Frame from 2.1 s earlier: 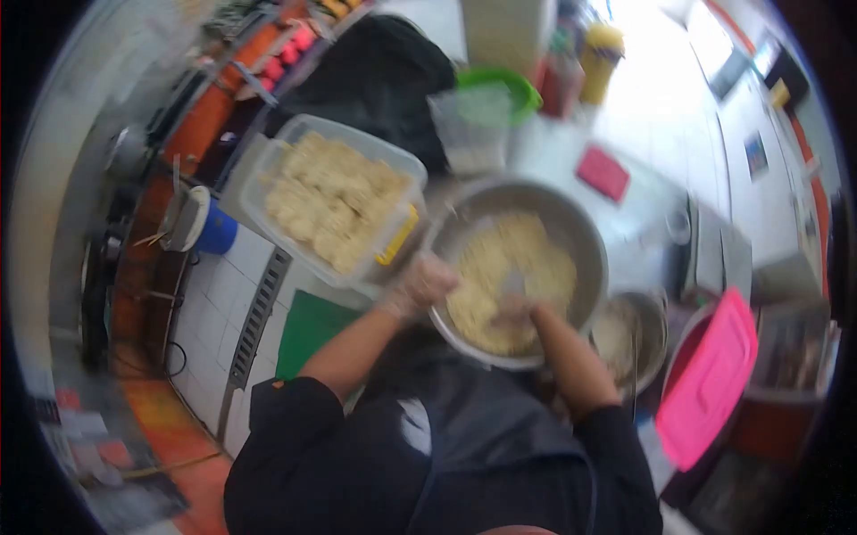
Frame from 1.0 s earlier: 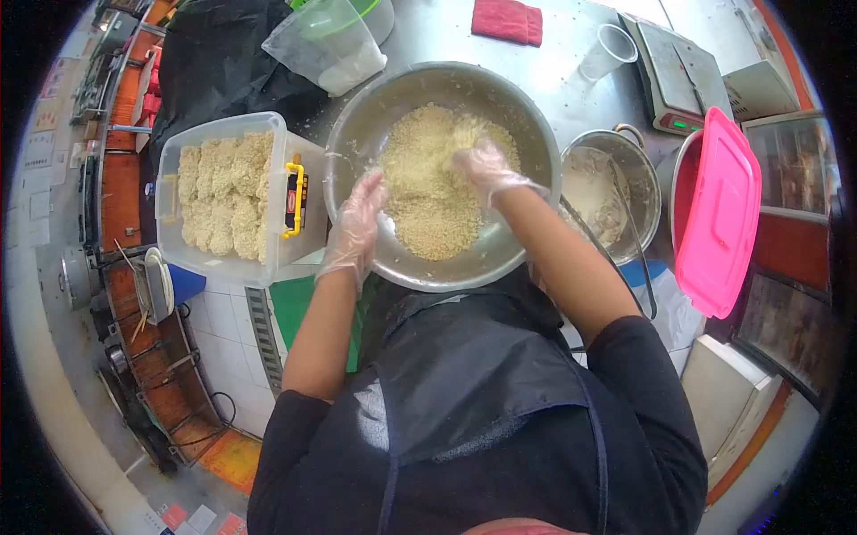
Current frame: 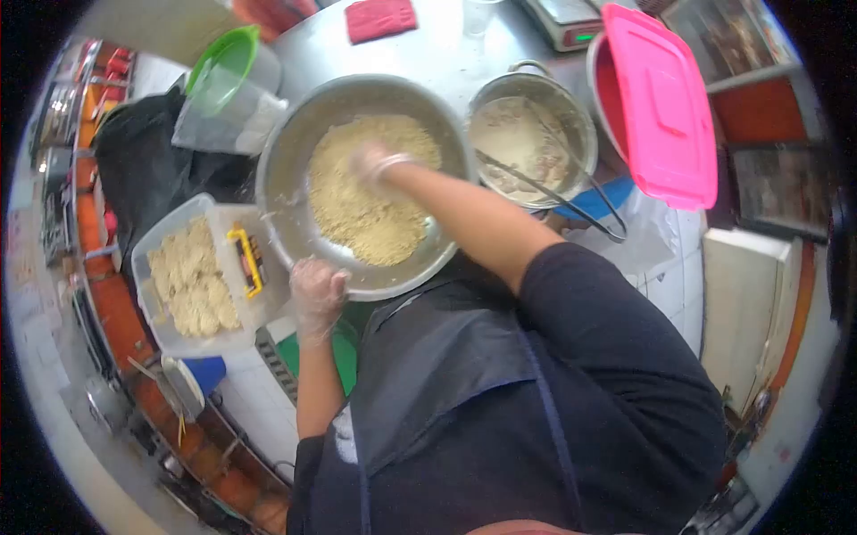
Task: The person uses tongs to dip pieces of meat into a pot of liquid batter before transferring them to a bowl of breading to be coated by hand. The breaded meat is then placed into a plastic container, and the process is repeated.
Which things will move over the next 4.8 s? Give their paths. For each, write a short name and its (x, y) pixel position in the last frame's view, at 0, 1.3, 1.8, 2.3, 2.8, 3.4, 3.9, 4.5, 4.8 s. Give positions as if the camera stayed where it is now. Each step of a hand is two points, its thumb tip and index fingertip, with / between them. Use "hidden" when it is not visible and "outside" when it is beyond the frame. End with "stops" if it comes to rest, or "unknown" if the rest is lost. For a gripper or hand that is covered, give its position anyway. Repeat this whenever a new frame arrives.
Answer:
large steel bowl of breading: (367, 187) (344, 203) stops
clear plastic container with yellow latches: (204, 277) (204, 277) (222, 267) (221, 262) (235, 257) (209, 277) (209, 278) (216, 257) (227, 248)
coated piece of meat: hidden (255, 160) (176, 316) (176, 332) (175, 320) stops
left hand: (348, 273)/(336, 280) (210, 361)/(212, 341) (142, 362)/(143, 334) (142, 356)/(145, 331) (161, 338)/(156, 332) (208, 338)/(207, 339) (207, 332)/(211, 322) (191, 355)/(201, 344) (153, 321)/(155, 319)
right hand: (362, 162)/(368, 169) (242, 171)/(236, 151) (161, 307)/(159, 302) (184, 341)/(166, 335) (165, 292)/(157, 264) (407, 252)/(392, 233) (449, 277)/(436, 264) (351, 286)/(347, 266) (227, 272)/(238, 262)

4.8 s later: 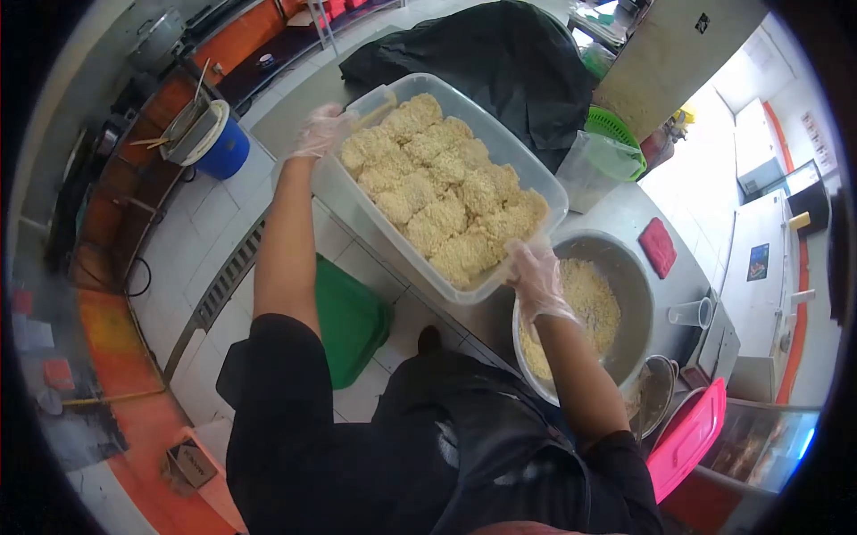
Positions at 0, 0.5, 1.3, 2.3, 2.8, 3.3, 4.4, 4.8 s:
clear plastic container with yellow latches: (445, 187) (430, 197) hidden (506, 143) (517, 149) (438, 224) (380, 205) (371, 189)
left hand: (351, 114)/(343, 111) (326, 151)/(324, 159) unknown
right hand: (514, 245)/(513, 247) (530, 243)/(531, 227) unknown

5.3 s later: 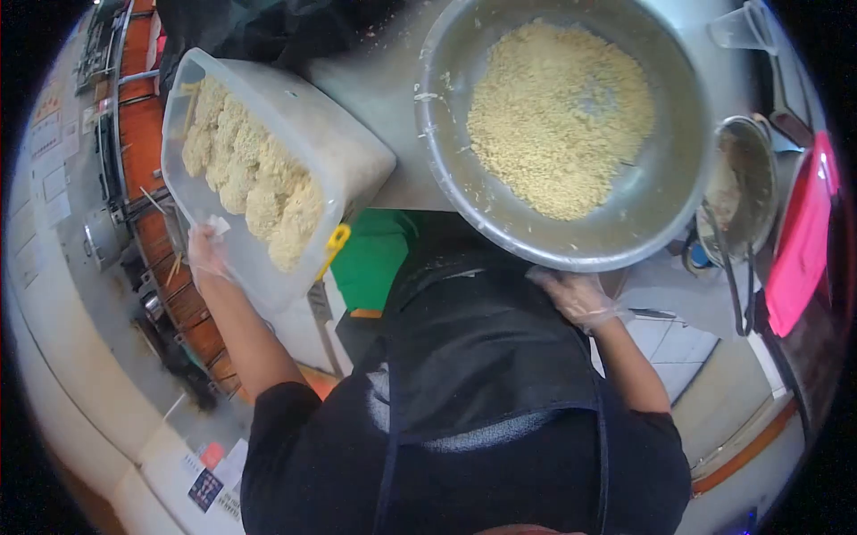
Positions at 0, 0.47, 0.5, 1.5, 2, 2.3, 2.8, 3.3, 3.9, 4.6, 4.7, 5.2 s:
large steel bowl of breading: (565, 127) (568, 108) (567, 106) (588, 74) (550, 58) (525, 93) (526, 99) (556, 133) stops
clear plastic container with yellow latches: (268, 174) (273, 145) stops
metal tongs: (734, 267) (734, 267) (734, 267) (734, 267) (734, 267) (734, 267) (754, 227) (766, 245) (761, 219) (772, 219) (780, 215) (752, 256)
coated piece of meat: hidden hidden hidden hidden hidden hidden hidden hidden hidden (760, 206) (767, 203) (750, 246)
left hand: (211, 225)/(208, 216) (349, 237)/(340, 224) (383, 244)/(375, 227) (482, 178)/(452, 136) (465, 176)/(439, 140) (468, 187)/(438, 163) (442, 182)/(422, 175) (611, 266)/(611, 236) (654, 246)/(639, 212) (568, 189)/(539, 157) (574, 188)/(544, 154) (617, 250)/(623, 233)
right hand: (540, 271)/(543, 250) (655, 207)/(660, 201) (657, 203)/(662, 198) (733, 192)/(731, 159) (706, 139)/(702, 120) (700, 226)/(711, 186) (757, 284)/(780, 258) (767, 295)/(780, 280) (766, 243)/(769, 233) (778, 280)/(785, 259) (782, 277)/(789, 259) (767, 309)/(774, 288)

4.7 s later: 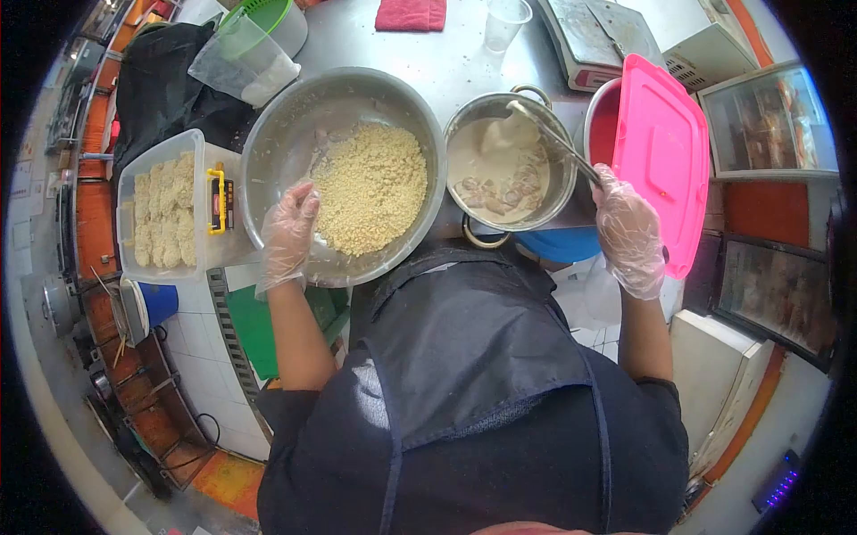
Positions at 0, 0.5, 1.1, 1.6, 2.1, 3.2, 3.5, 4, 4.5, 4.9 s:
metal tongs: (562, 143) (535, 193) (537, 188) (577, 155) (383, 163) (417, 186) stops
coated piece of meat: (506, 134) (489, 175) (475, 174) (539, 127) (352, 163) (356, 167) (356, 167) hidden hidden hidden
left hand: (318, 197)/(308, 186) (389, 242)/(400, 231) (386, 190)/(384, 188) (301, 176)/(293, 169) (298, 169)/(294, 167) (353, 202)/(357, 203) (325, 202)/(334, 193) (303, 196)/(333, 195) (259, 185)/(282, 174) (264, 195)/(286, 187)
right hand: (599, 197)/(600, 175) (590, 234)/(585, 208) (590, 237)/(587, 208) (619, 215)/(619, 190) (491, 200)/(487, 166) (374, 203)/(392, 185) (374, 179)/(369, 181) (368, 180)/(364, 183) (339, 177)/(336, 185) (338, 139)/(344, 141)

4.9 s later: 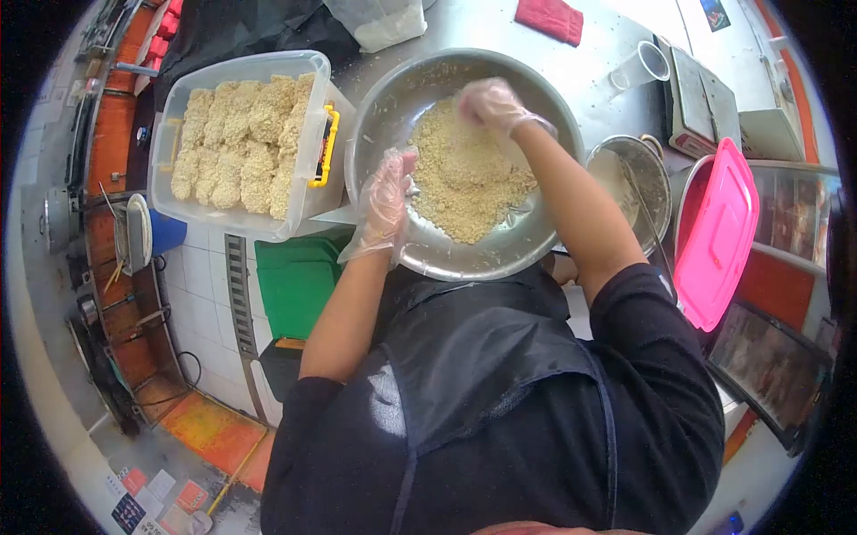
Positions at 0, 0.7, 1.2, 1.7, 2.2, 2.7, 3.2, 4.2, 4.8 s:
large steel bowl of breading: (465, 163) (465, 163) (465, 163) (465, 163) (464, 159) (464, 146) (472, 149) stops
clear plastic container with yellow latches: (246, 146) (246, 146) (246, 146) (246, 146) (246, 146) (246, 146) (246, 146) (239, 163) (231, 170)
coated piece of meat: hidden hidden hidden hidden hidden (456, 161) (471, 156) (484, 117) (167, 173)
left hand: (392, 158)/(410, 154) (382, 144)/(394, 150) (422, 178)/(434, 181) (428, 208)/(431, 197) (455, 247)/(443, 241) (450, 238)/(443, 233) (273, 291)/(267, 253) (124, 205)/(146, 173) (127, 197)/(148, 166)
right hand: (468, 119)/(469, 122) (481, 172)/(470, 142) (462, 203)/(462, 185) (422, 172)/(421, 172) (445, 132)/(440, 140) (456, 167)/(466, 142) (448, 156)/(462, 147) (482, 102)/(488, 85) (148, 164)/(161, 149)

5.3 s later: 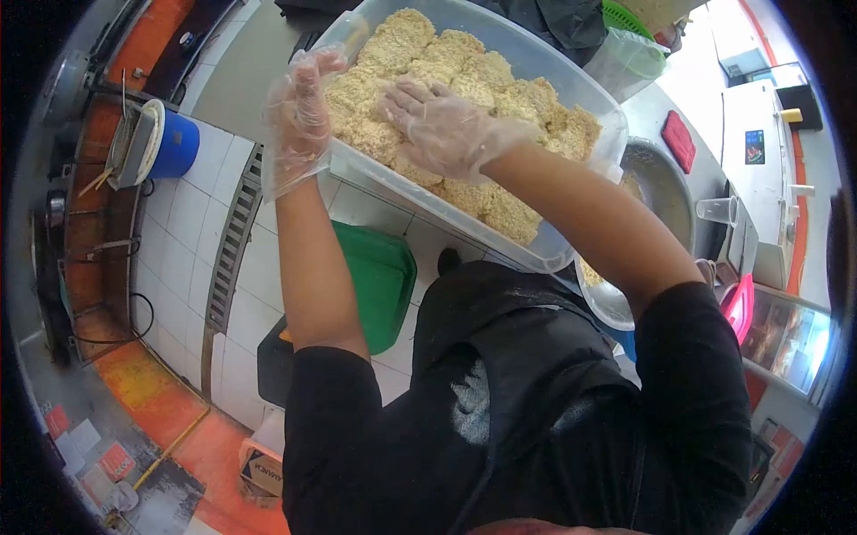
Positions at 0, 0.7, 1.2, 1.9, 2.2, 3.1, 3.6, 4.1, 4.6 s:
clear plastic container with yellow latches: (465, 134) (471, 114) (525, 136) stops
metal tongs: (702, 333) (702, 333) (715, 323) (726, 333) (730, 329) (712, 322) (722, 325) (705, 324) (720, 329)
left hand: (303, 65)/(333, 59) (376, 105)/(377, 85) (708, 275)/(676, 227) (698, 278)/(668, 251) (692, 280)/(663, 253) (690, 282)/(667, 261) (689, 283)/(665, 260) (689, 288)/(666, 268) (684, 283)/(665, 265)
right hand: (405, 135)/(384, 92) (706, 229)/(714, 202) (712, 353)/(720, 338) (717, 352)/(725, 343) (724, 351)/(731, 336) (705, 363)/(708, 350) (715, 357)/(722, 343) (701, 357)/(705, 343) (707, 367)/(712, 356)

